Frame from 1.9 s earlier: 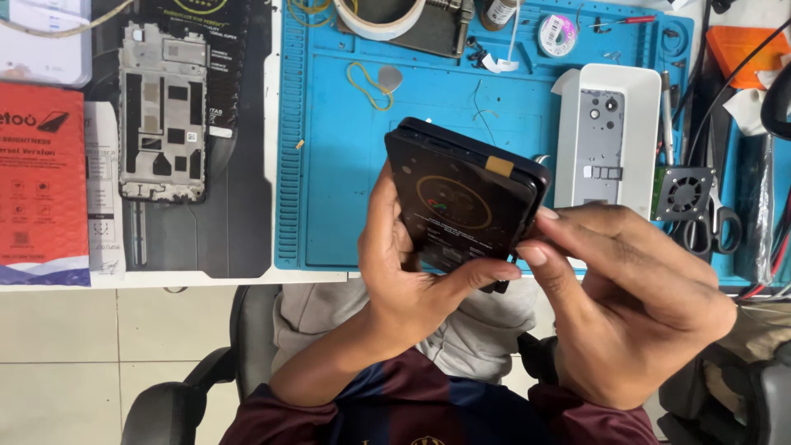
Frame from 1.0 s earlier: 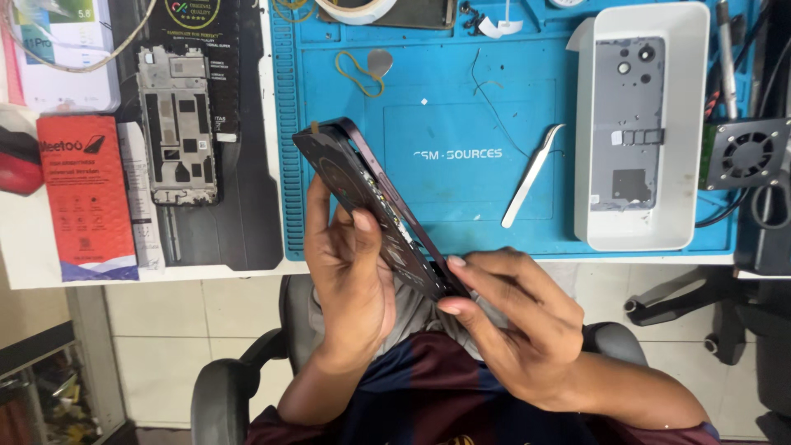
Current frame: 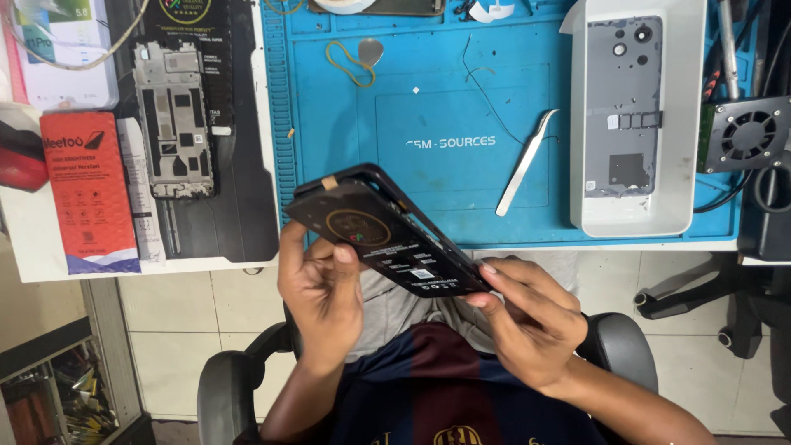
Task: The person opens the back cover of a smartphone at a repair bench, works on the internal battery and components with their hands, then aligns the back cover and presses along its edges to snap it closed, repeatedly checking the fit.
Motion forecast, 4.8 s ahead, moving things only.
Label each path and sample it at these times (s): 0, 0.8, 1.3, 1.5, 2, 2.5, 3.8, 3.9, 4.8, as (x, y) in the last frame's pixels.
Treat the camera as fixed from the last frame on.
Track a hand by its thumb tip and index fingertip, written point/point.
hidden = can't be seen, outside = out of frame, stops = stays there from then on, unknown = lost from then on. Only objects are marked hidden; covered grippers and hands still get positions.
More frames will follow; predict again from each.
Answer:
black smartphone with printed screen film: (386, 241) (406, 320) (426, 315) (422, 302) (421, 281) (416, 272) (438, 289) (437, 290) (403, 267)
dark purple phone back cover frame: (414, 216) (415, 286) (427, 294) (425, 283) (421, 273) (417, 267) hidden hidden hidden
left hand: (346, 248)/(323, 206) (354, 360)/(337, 263) (378, 341)/(371, 263) (379, 332)/(364, 253) (372, 306)/(369, 246) (372, 284)/(375, 238) (374, 343)/(370, 256) (375, 350)/(365, 257) (328, 338)/(364, 211)
right hand: (473, 293)/(487, 263) (492, 319)/(478, 293) (509, 318)/(507, 294) (500, 308)/(498, 284) (492, 289)/(489, 269) (491, 283)/(490, 268) (527, 295)/(530, 262) (512, 306)/(527, 257) (425, 316)/(437, 227)

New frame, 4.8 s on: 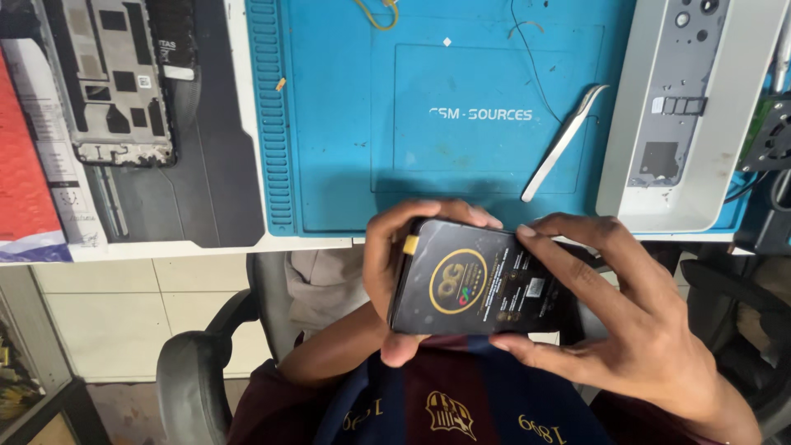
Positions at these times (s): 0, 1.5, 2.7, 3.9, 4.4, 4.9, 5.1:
black smartphone with printed screen film: (484, 282) (519, 287) (526, 269) (503, 255) (510, 259) stops
dark purple phone back cover frame: hidden (485, 291) (487, 278) (436, 271) (434, 275) stops
left hand: (391, 377)/(426, 202) (537, 314)/(456, 169) (506, 311)/(441, 174) (427, 251)/(410, 178) (445, 244)/(420, 188) (449, 243)/(417, 193) (450, 240)/(412, 192)
right hand: (502, 336)/(531, 231) (570, 315)/(499, 262) (582, 294)/(512, 253) (479, 325)/(502, 246) (473, 384)/(498, 246) (468, 389)/(499, 245) (466, 386)/(498, 246)

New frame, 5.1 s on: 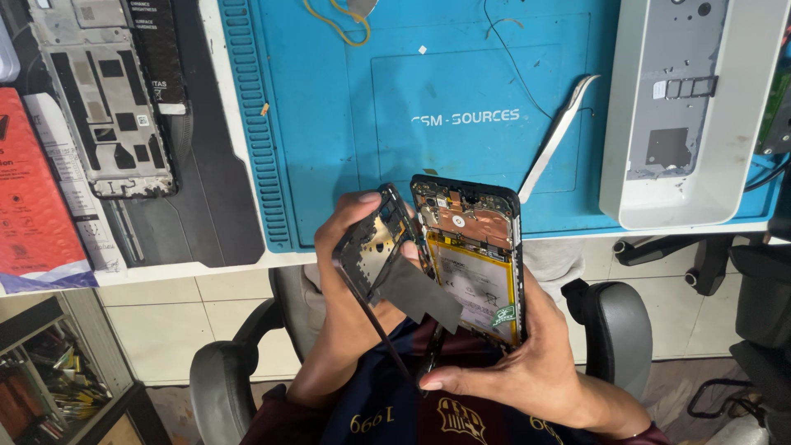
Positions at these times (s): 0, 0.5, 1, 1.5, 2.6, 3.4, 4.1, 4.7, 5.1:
right hand: (433, 386)/(464, 247) (427, 381)/(457, 241) (418, 371)/(460, 243) (406, 379)/(459, 240) (417, 390)/(454, 239) stops

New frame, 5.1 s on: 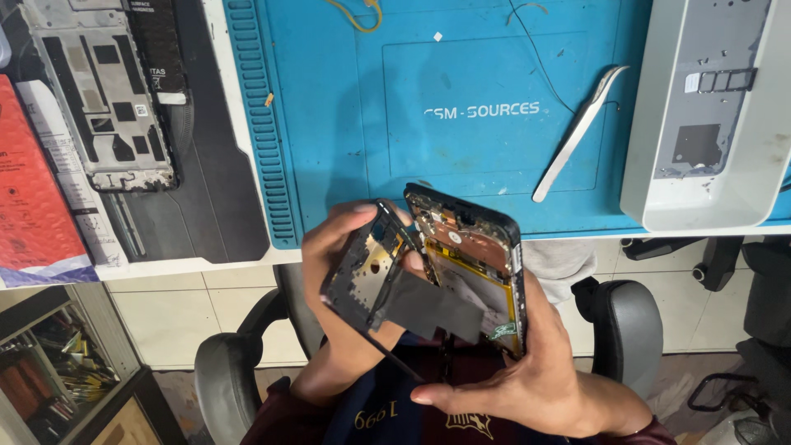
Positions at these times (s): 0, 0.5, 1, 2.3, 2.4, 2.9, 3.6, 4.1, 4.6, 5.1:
black smartphone with printed screen film: (472, 271) (486, 270) (495, 270) (500, 271) (502, 272) (505, 275) (481, 274) (475, 264) (484, 254) (477, 245)
dark purple phone back cover frame: (391, 289) (406, 302) (419, 316) (436, 303) (437, 303) (445, 301) (441, 293) (446, 280) (454, 266) (449, 261)
left hand: (421, 252)/(367, 212) (420, 262)/(375, 219) (433, 288)/(377, 226) (436, 277)/(398, 213) (440, 276)/(400, 215) (426, 256)/(400, 202) (463, 358)/(408, 186) (470, 338)/(408, 180) (479, 321)/(418, 148) (482, 310)/(413, 134)
right hand: (426, 401)/(467, 246) (452, 417)/(486, 245) (483, 433)/(499, 248) (480, 415)/(509, 251) (478, 408)/(511, 250) (485, 411)/(515, 256) (493, 379)/(499, 260) (523, 316)/(494, 250) (536, 307)/(507, 232) (517, 298)/(502, 220)

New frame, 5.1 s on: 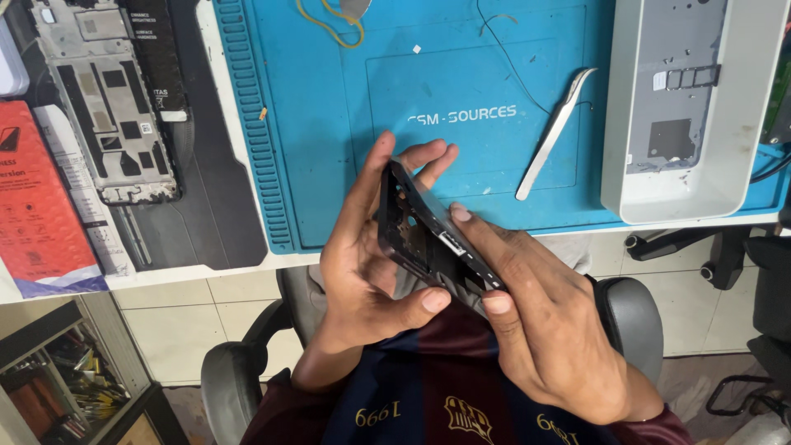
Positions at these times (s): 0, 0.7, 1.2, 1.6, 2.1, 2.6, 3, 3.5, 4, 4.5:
black smartphone with printed screen film: (445, 235) (436, 240) (433, 246) (445, 279) (481, 314) (492, 310) (490, 309) (488, 308) (484, 307) (474, 294)
dark purple phone back cover frame: (420, 251) (408, 251) (399, 268) (436, 278) (473, 287) (489, 295) (488, 297) (485, 298) (481, 297) (474, 283)
left hand: (450, 294)/(385, 138) (457, 289)/(386, 138) (413, 298)/(377, 137) (358, 261)/(375, 184) (398, 293)/(415, 254) (420, 296)/(431, 260) (417, 300)/(430, 273) (414, 297)/(430, 279) (418, 287)/(427, 274) (435, 283)/(440, 265)
right hand: (483, 282)/(469, 212) (437, 307)/(452, 210) (429, 314)/(442, 217) (408, 323)/(426, 258) (475, 324)/(448, 314) (487, 324)/(464, 312) (500, 326)/(461, 315) (487, 327)/(462, 314) (489, 324)/(461, 310) (480, 330)/(492, 293)

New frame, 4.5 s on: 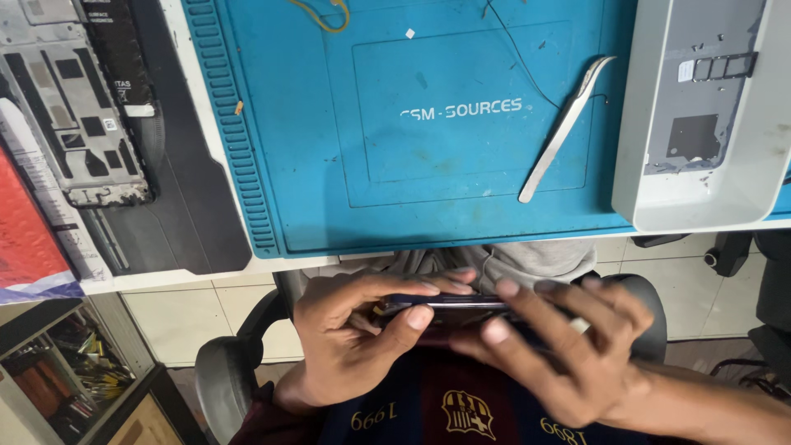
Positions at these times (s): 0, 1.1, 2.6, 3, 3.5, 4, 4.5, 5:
black smartphone with printed screen film: (470, 314) (474, 339) (480, 318) (490, 313) (495, 311) (498, 321) (490, 321) (484, 321)
dark purple phone back cover frame: (470, 302) (474, 334) (480, 316) (490, 310) (495, 309) (497, 318) (490, 318) (484, 318)
left hand: (426, 304)/(432, 285) (456, 352)/(450, 328) (454, 334)/(448, 309) (443, 337)/(411, 302) (445, 335)/(430, 322) (439, 347)/(408, 328) (447, 345)/(438, 343) (449, 335)/(453, 340)
right hand: (476, 348)/(489, 314) (505, 355)/(519, 312) (575, 306)/(592, 284) (592, 296)/(610, 279) (601, 299)/(618, 282) (604, 307)/(617, 285) (603, 310)/(617, 285) (592, 311)/(604, 287)

